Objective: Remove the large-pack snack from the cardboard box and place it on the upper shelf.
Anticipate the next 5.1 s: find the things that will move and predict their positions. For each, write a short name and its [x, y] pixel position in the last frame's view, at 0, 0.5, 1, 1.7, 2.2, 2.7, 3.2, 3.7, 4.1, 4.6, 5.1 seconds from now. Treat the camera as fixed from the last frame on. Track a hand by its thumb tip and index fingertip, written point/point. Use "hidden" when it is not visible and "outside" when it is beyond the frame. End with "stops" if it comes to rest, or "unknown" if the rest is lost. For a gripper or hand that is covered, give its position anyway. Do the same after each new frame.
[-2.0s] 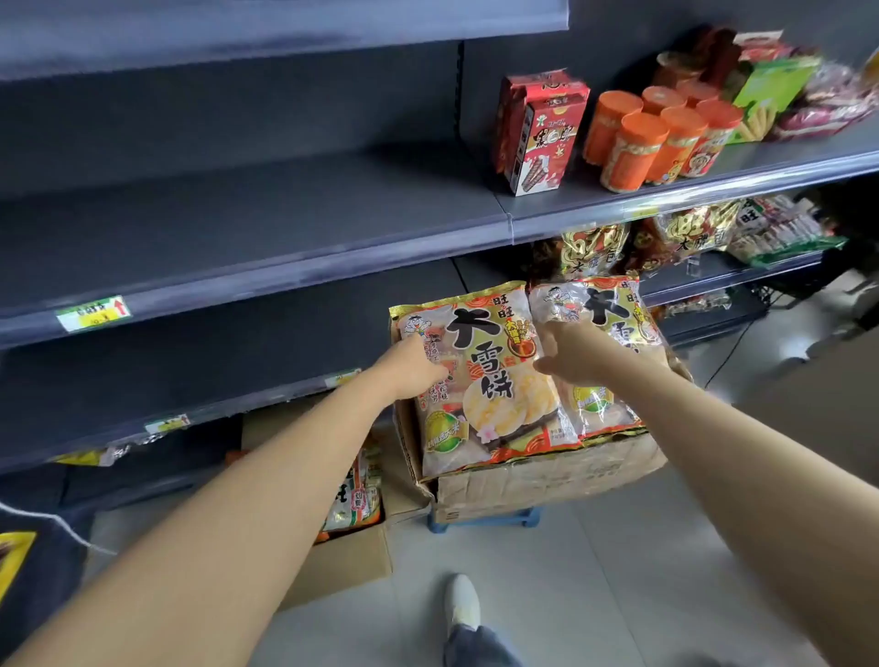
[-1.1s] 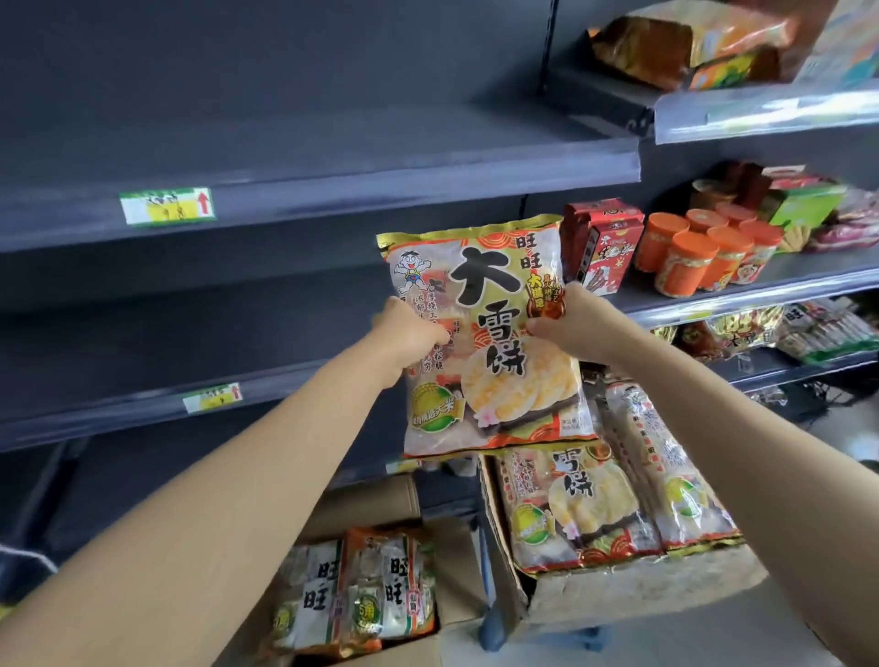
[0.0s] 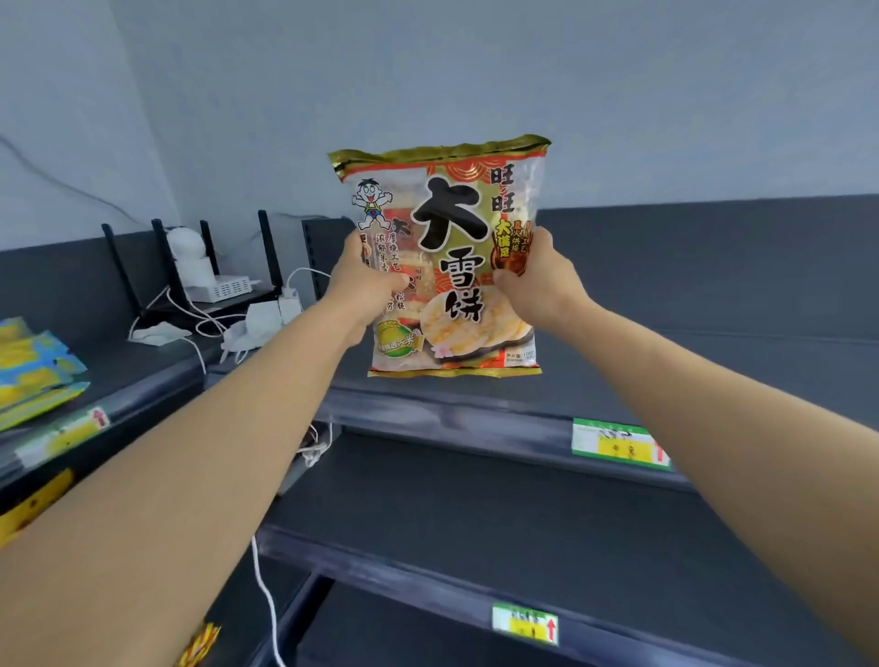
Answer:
large white-and-gold rice cracker bag: [448, 257] [419, 269] [421, 265] [406, 259] hidden hidden hidden hidden hidden [411, 259] [411, 259]
large white-and-gold rice cracker bag: outside outside outside outside outside outside outside outside outside [703, 293] [545, 253]
left hand: [407, 280]/[381, 237] [375, 274]/[363, 244] [381, 275]/[373, 250] [443, 266]/[449, 244] outside unknown
right hand: [499, 265]/[520, 239] [433, 270]/[458, 250] [421, 270]/[447, 246] [476, 288]/[491, 261] outside unknown

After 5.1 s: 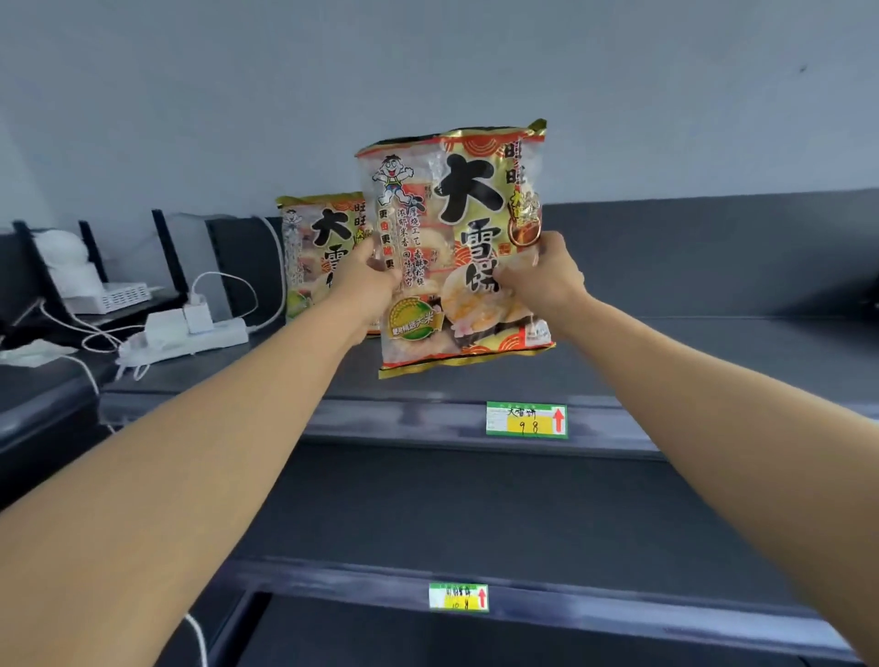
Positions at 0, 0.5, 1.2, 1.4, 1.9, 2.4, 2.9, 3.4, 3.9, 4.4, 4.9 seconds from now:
large white-and-gold rice cracker bag: outside outside outside outside outside outside outside outside outside [824, 336] [616, 247]
left hand: [400, 275]/[387, 241] [407, 262]/[405, 234] [408, 275]/[394, 244] [411, 262]/[406, 235] [669, 351]/[693, 332] outside outside outside outside [738, 334]/[705, 310] [562, 262]/[538, 223]
right hand: [502, 263]/[530, 241] [487, 263]/[513, 242] [472, 274]/[486, 261] [476, 269]/[487, 253] [719, 351]/[732, 330] outside outside outside outside outside [666, 253]/[688, 240]

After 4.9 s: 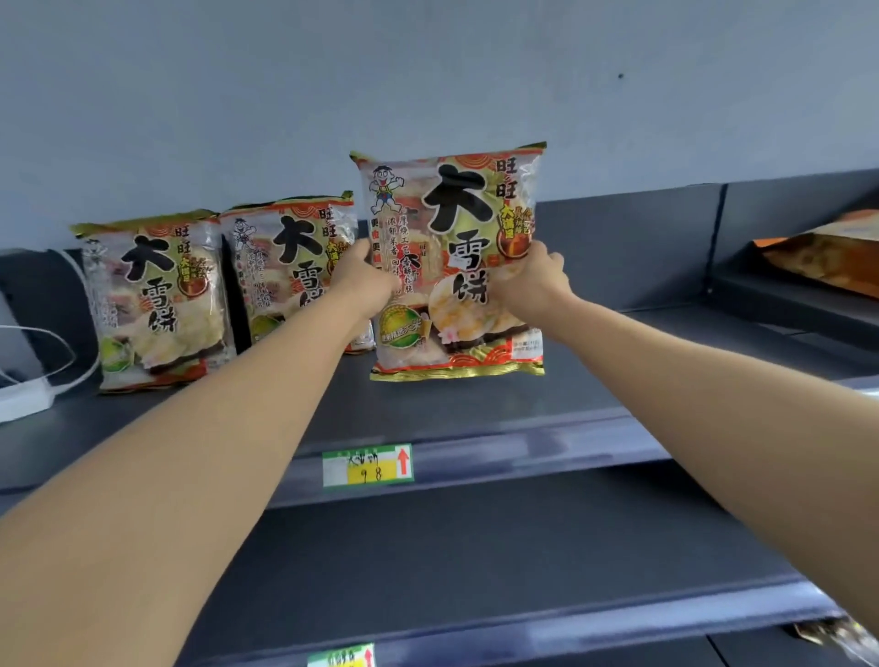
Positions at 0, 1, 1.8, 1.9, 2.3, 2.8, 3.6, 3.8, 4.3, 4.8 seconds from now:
large white-and-gold rice cracker bag: [453, 261] [431, 282] [421, 280] stops
large white-and-gold rice cracker bag: outside outside outside outside outside outside outside outside [638, 280] [600, 239]
left hand: [395, 283]/[371, 241] [377, 293]/[362, 274] outside outside outside outside outside outside/[820, 457] [576, 316]/[529, 227] [552, 275]/[532, 211]
right hand: [498, 266]/[523, 249] [467, 298]/[492, 261] outside outside outside outside outside outside [683, 255]/[747, 253] [631, 240]/[668, 226]

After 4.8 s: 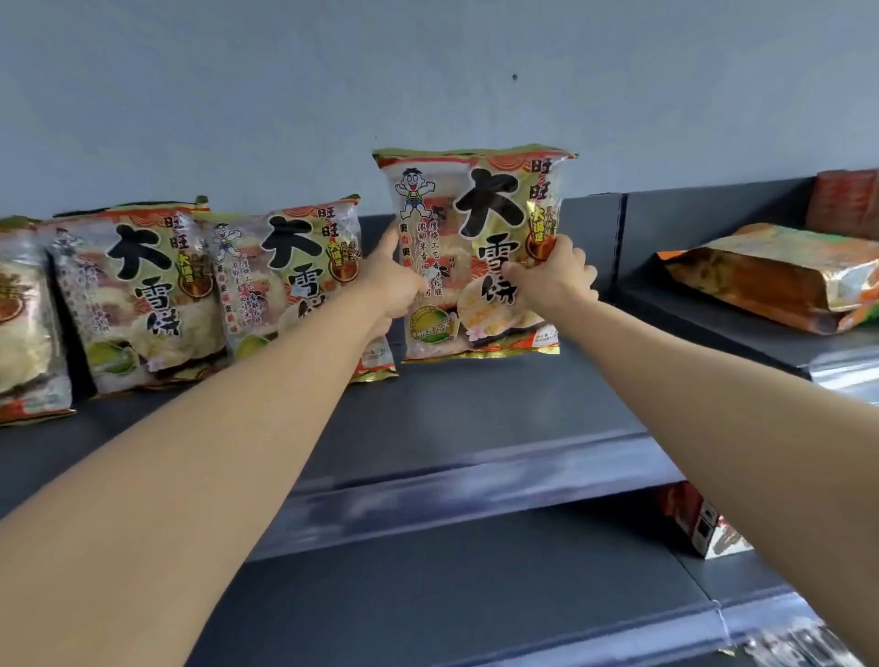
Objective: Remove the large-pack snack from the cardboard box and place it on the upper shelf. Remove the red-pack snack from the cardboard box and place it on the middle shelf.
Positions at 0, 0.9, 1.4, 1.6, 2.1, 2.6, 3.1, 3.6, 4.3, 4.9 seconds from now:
large white-and-gold rice cracker bag: [477, 254] [460, 266] [464, 317] stops
red rice cracker bag: outside outside outside outside outside outside outside outside [15, 666] [66, 542]
left hand: [421, 295]/[401, 222] [425, 301]/[407, 270] [609, 521]/[609, 463] outside outside outside outside outside outside outside
right hand: [505, 257]/[548, 241] [504, 289]/[518, 263] [659, 475]/[664, 430] outside outside outside outside outside outside/[71, 646] [35, 582]/[95, 540]

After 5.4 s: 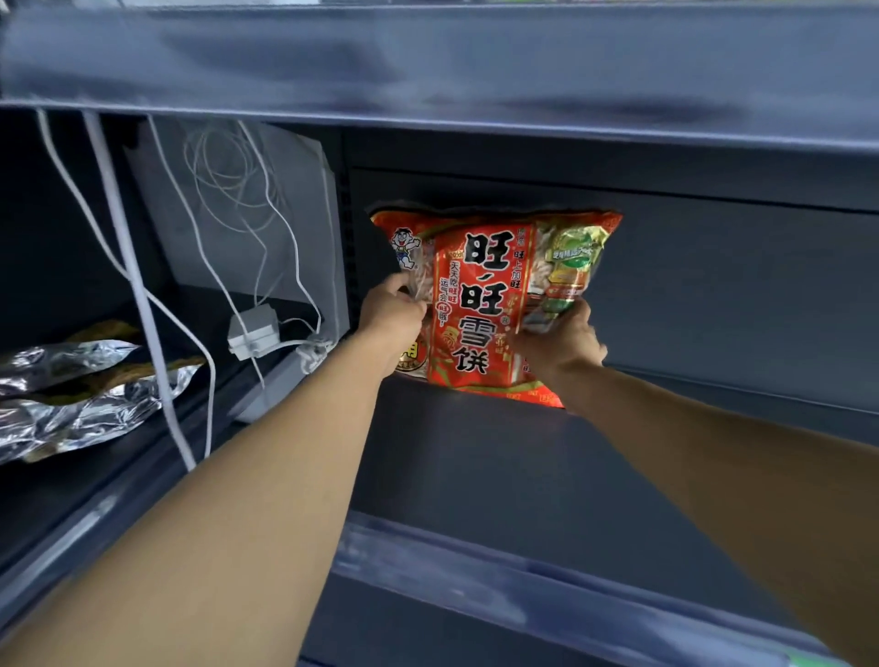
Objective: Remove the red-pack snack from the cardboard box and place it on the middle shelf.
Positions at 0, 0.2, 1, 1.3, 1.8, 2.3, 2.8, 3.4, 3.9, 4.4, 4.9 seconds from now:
red rice cracker bag: [483, 305] [488, 306] [461, 315] [461, 315] [461, 315] [461, 315] [461, 315] [461, 315] [461, 315] hidden hidden
red rice cracker bag: hidden hidden hidden hidden hidden hidden hidden hidden hidden [602, 385] [519, 346]
left hand: [422, 305]/[421, 279] [417, 314]/[414, 270] outside unknown
right hand: [508, 322]/[567, 303] [520, 330]/[568, 300] outside unknown

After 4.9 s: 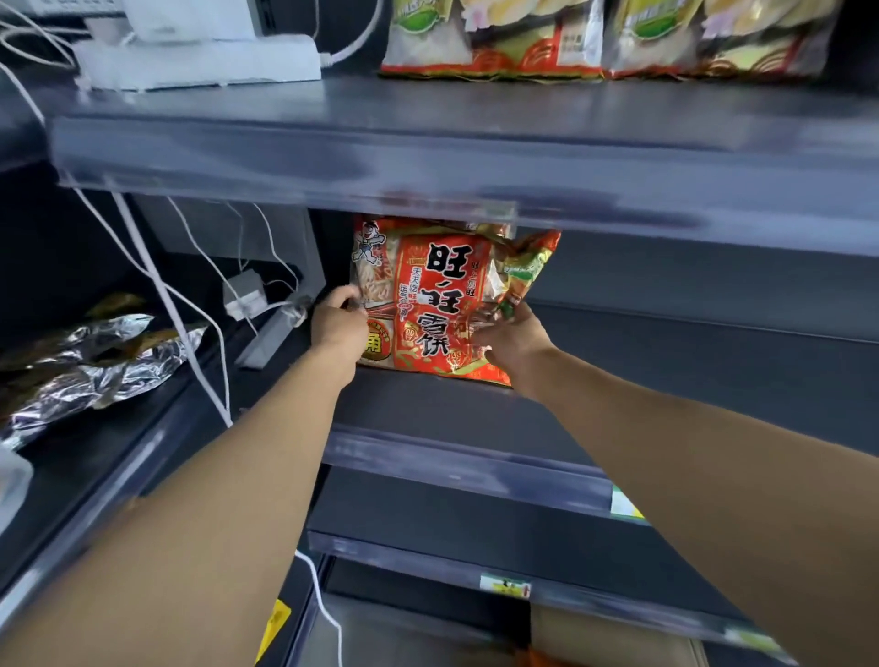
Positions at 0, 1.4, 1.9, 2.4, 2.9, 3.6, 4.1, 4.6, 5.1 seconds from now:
red rice cracker bag: outside outside outside outside outside outside [792, 382] [635, 331] [616, 291]
left hand: [358, 310]/[370, 294] outside outside outside outside outside [758, 368]/[697, 343] [562, 347]/[567, 296] [554, 298]/[552, 252]
right hand: [467, 332]/[486, 303] outside outside outside outside outside outside [716, 331]/[740, 327] [675, 305]/[698, 269]

